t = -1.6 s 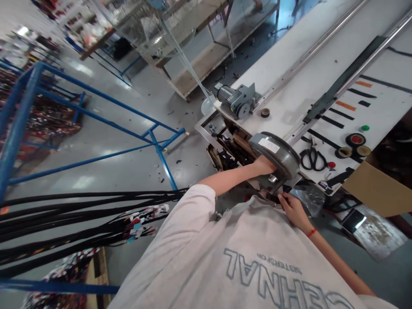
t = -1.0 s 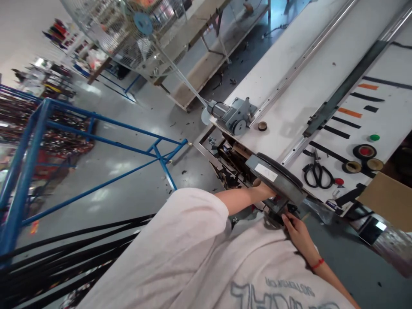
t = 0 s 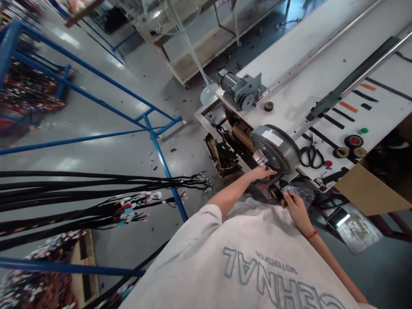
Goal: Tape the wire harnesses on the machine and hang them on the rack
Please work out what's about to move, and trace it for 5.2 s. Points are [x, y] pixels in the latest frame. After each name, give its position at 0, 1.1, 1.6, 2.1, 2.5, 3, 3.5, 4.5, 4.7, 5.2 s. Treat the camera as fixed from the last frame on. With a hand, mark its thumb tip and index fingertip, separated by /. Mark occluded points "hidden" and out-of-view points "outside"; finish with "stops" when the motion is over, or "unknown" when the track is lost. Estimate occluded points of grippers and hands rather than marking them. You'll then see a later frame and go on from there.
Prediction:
left hand: [280, 173]/[271, 175] [273, 174]/[270, 169] [257, 163]/[262, 173] [261, 159]/[264, 172] [263, 167]/[259, 170] [259, 167]/[253, 174] [269, 166]/[267, 166] [271, 167]/[271, 168] [265, 158]/[265, 161] [264, 164]/[259, 173]
right hand: [283, 190]/[284, 202] [277, 176]/[277, 182] [255, 160]/[255, 159] [273, 186]/[267, 186] [261, 172]/[258, 157] [270, 184]/[265, 172] [271, 178]/[271, 170] [271, 180]/[268, 168] [266, 179]/[264, 164] [260, 172]/[259, 157]

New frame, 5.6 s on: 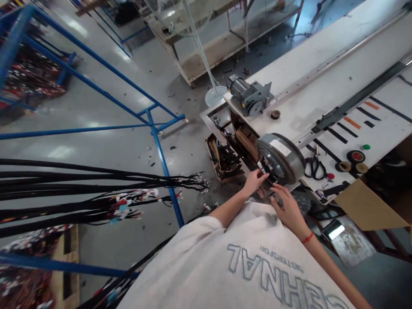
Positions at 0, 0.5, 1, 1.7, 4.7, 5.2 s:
right hand: [273, 198]/[269, 191] [274, 199]/[269, 195] [268, 186]/[263, 170] [285, 197]/[280, 190] [197, 217]/[199, 213] [129, 278]/[132, 275]

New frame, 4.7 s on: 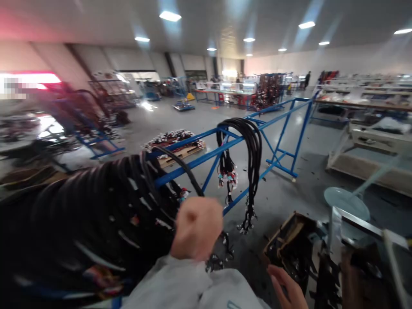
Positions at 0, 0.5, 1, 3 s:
black wire harness with colored connectors: [187, 170] [187, 170] [152, 198] [173, 222]
right hand: [272, 284]/[266, 276] [231, 243]/[226, 240] [167, 226]/[164, 213] unknown

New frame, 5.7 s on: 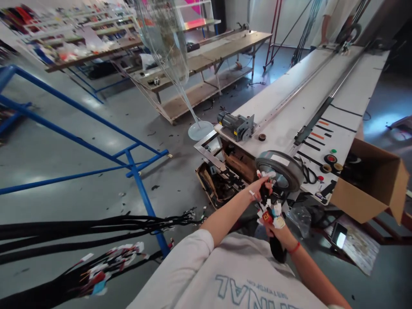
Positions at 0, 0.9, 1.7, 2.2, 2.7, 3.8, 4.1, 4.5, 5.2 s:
black wire harness with colored connectors: [273, 232] [247, 198] [264, 178] [263, 173] [261, 178] [261, 182] [261, 186] [261, 189] [264, 188]
left hand: [266, 177]/[270, 182] [235, 209]/[240, 220] [263, 181]/[265, 183] [260, 169]/[262, 175] [257, 177]/[258, 184] [259, 182]/[260, 187] [263, 187]/[263, 193] [264, 190]/[261, 194] [263, 186]/[262, 196]
right hand: [258, 218]/[269, 222] [274, 161]/[272, 168] unknown

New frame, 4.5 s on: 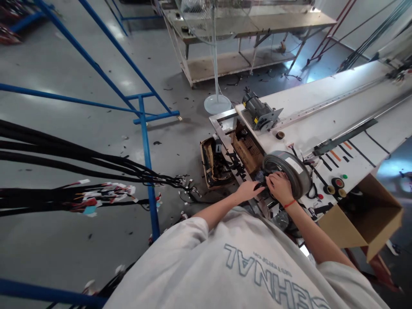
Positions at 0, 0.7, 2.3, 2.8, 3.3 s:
black wire harness with colored connectors: [261, 185] [265, 186] hidden hidden [291, 161]
long dark gray sliding clamp carriage: [346, 136] [346, 136] [335, 145] [301, 157] [320, 154]
right hand: [266, 178]/[266, 182] [263, 189]/[258, 195] [327, 137]/[330, 145] [310, 147]/[313, 153] [336, 167]/[332, 163]

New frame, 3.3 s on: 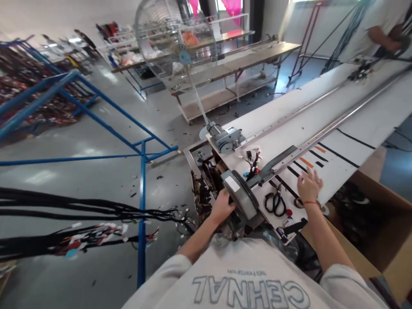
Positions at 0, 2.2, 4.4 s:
black wire harness with colored connectors: [248, 177] [223, 205] hidden
left hand: [231, 203]/[230, 192] [222, 209]/[220, 217] unknown
right hand: [299, 176]/[298, 171] [292, 210]/[305, 228] [285, 213]/[304, 227]

